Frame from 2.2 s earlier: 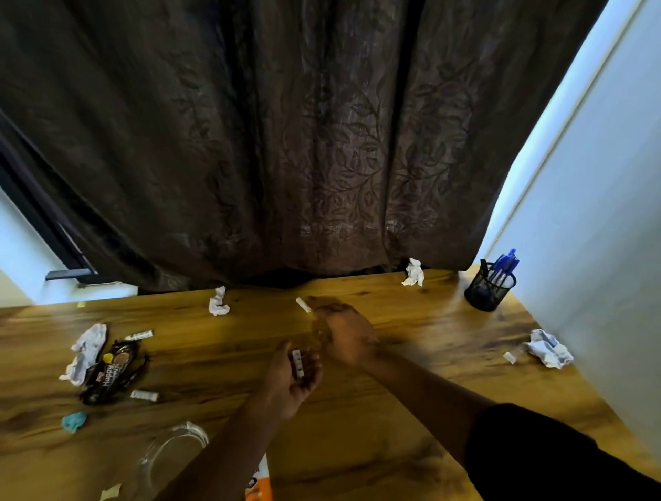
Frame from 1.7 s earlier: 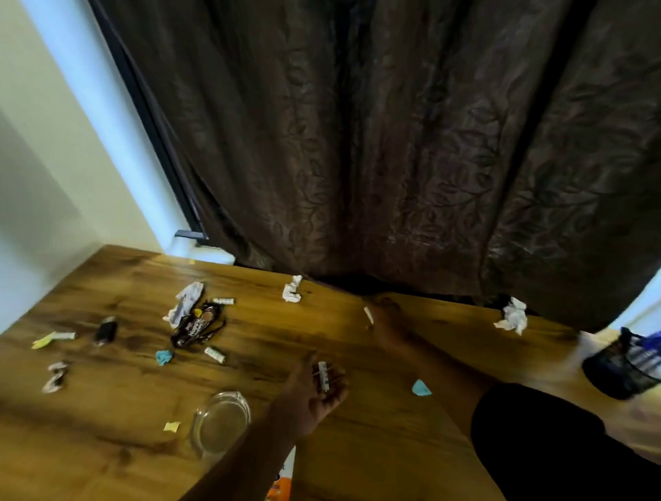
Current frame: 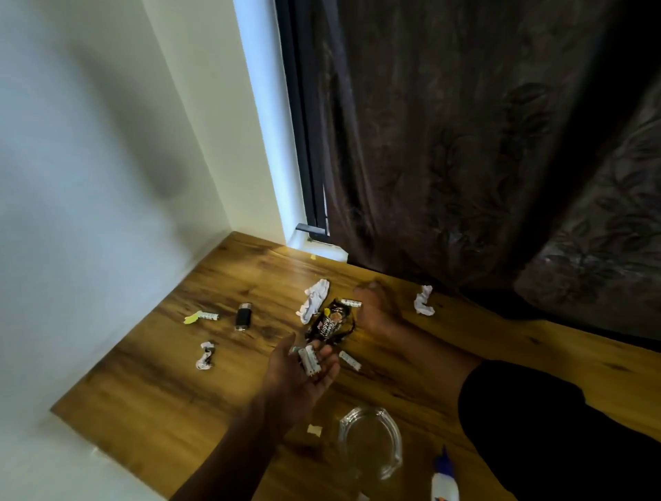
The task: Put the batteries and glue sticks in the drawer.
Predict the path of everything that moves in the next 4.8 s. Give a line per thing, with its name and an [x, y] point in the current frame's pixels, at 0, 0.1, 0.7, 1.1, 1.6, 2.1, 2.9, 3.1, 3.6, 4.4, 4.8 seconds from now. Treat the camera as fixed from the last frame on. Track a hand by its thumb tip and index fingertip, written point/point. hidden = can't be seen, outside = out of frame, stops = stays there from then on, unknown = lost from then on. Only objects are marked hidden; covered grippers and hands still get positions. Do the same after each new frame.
white battery: [306, 362] [300, 362] [289, 355] [276, 375] [254, 396] [253, 401] [196, 416] [176, 417] [165, 415] [253, 393] hidden
white battery: [313, 358] [307, 358] [295, 351] [279, 369] [254, 386] [254, 390] [197, 403] [177, 403] [166, 402] [254, 384] hidden
white battery: [351, 303] [351, 303] [302, 333] [282, 363] [261, 381] [263, 381] [205, 395] [185, 395] [174, 393] [260, 380] hidden
white battery: [350, 361] [350, 361] [345, 360] [342, 359] [338, 359] [269, 368] [213, 387] [193, 387] [182, 385] [266, 381] hidden
white battery: [209, 316] [209, 316] [209, 316] [209, 316] [209, 316] [209, 316] [209, 316] [209, 316] [207, 315] [272, 371] hidden
left hand: [299, 334]/[323, 345] [294, 333]/[318, 345] [277, 329]/[304, 336] [269, 344]/[289, 348] [246, 361]/[275, 361] [236, 368]/[279, 366] [174, 387]/[222, 378] [151, 387]/[204, 377] [138, 385]/[191, 374] [243, 358]/[279, 358] [337, 402]/[352, 403]
right hand: [363, 308]/[354, 293] [359, 302]/[355, 294] [309, 341]/[311, 336] [322, 355]/[320, 351] [335, 364]/[341, 360] [270, 375]/[276, 371] [223, 332]/[221, 327] [209, 317]/[209, 312] [203, 314]/[207, 308] [272, 365]/[271, 362] [340, 395]/[342, 390]

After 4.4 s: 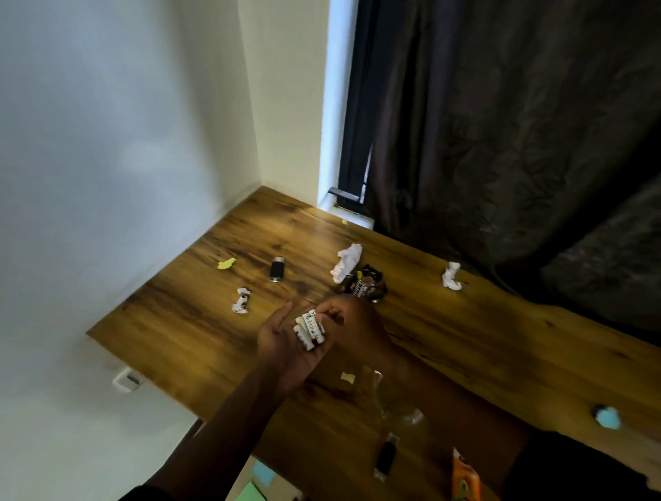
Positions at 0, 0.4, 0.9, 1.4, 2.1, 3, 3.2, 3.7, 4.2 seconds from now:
left hand: [297, 305]/[329, 309] [383, 354]/[397, 357] [407, 378]/[417, 385] [405, 369]/[416, 379] [395, 398]/[395, 385] [396, 387]/[398, 374] [400, 393]/[394, 374] [385, 371]/[382, 369] [385, 377]/[381, 369]
right hand: [322, 315]/[318, 313] [384, 349]/[383, 345] [406, 383]/[412, 394] [399, 394]/[400, 387] [411, 385]/[409, 383] [411, 379]/[404, 365] [409, 379]/[404, 368] [413, 382]/[407, 367] [409, 380]/[404, 359]

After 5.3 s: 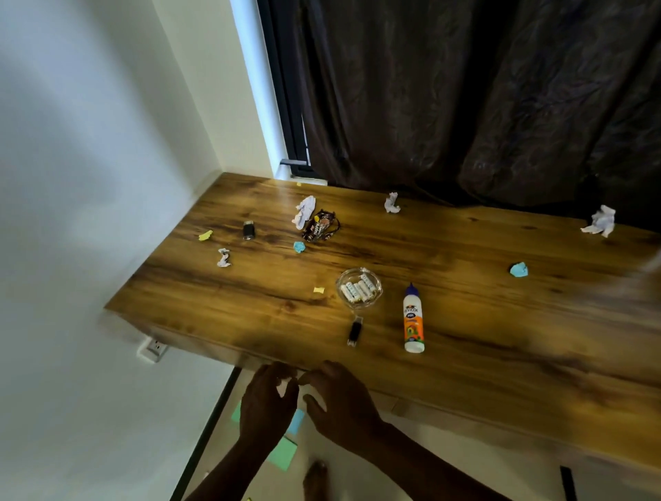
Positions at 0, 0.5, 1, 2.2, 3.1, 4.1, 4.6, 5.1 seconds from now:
wooden desk drawer: [279, 372] [279, 372] [242, 353] [236, 382] [231, 405] [212, 438] [205, 468] [195, 485]
left hand: [298, 383]/[295, 375] [241, 357]/[257, 376] [231, 364]/[269, 377] [205, 434]/[247, 442] [228, 499]/[228, 483] outside outside unknown
right hand: [304, 395]/[300, 376] [310, 395]/[317, 399] [304, 398]/[312, 383] [207, 485]/[216, 464] outside/[249, 468] outside outside outside

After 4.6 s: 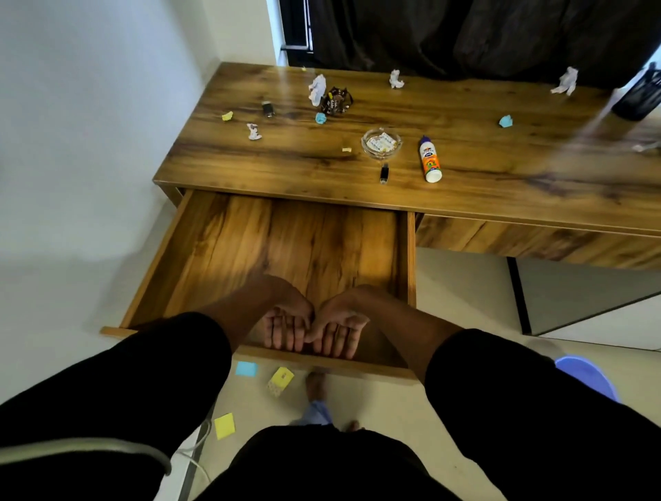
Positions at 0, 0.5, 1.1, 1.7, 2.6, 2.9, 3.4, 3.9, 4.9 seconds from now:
small clear glass bowl: [381, 143] [381, 143] [381, 143] [381, 143] [370, 140] [336, 168] [304, 249] [303, 258] [309, 255]
right hand: [309, 343]/[320, 350] [307, 360]/[317, 372] [307, 345]/[314, 353] [357, 177]/[359, 172] [357, 154]/[379, 120] [325, 182]/[344, 145] [294, 261]/[298, 227] [292, 267]/[298, 238] [370, 179]/[368, 162]

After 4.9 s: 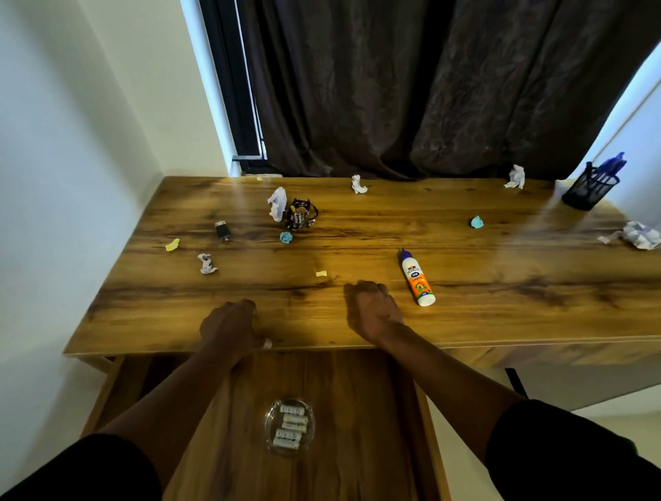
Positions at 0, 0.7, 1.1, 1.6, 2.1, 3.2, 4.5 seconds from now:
slim black USB drive: hidden [312, 263] [284, 262] [279, 282] [313, 426] outside outside
wide black USB drive: [223, 231] [223, 231] [223, 230] [254, 245] [282, 444] outside outside
white and orange glue bottle: [416, 279] [416, 279] [416, 279] [416, 279] [416, 279] [416, 279] [386, 291]
left hand: [273, 344]/[253, 310] [235, 258]/[232, 249] [233, 244]/[222, 217] [265, 261]/[259, 233] [298, 481]/[291, 414] [336, 485]/[336, 448] [331, 337]/[324, 305]
right hand: [355, 313]/[349, 291] [305, 275]/[307, 261] [280, 278]/[284, 254] [272, 298]/[279, 273] [307, 430]/[305, 398] [340, 454]/[332, 424] [376, 312]/[393, 285]

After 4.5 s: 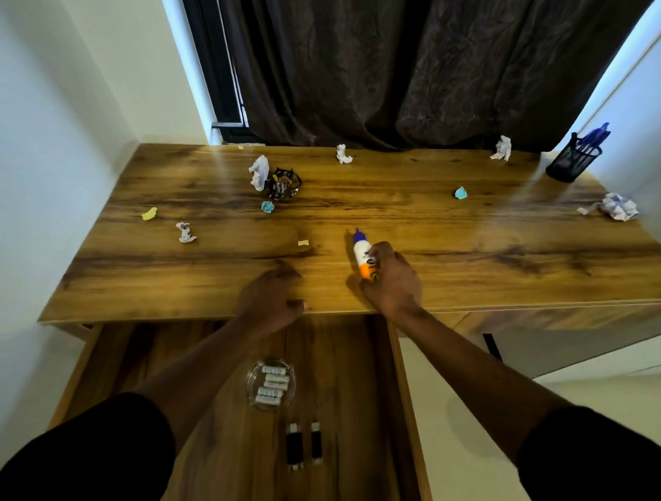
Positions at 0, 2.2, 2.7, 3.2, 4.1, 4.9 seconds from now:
wooden desk drawer: [238, 418] hidden hidden hidden [243, 357] [247, 342]
white and orange glue bottle: [365, 258] [310, 404] [310, 404] [310, 404] hidden hidden

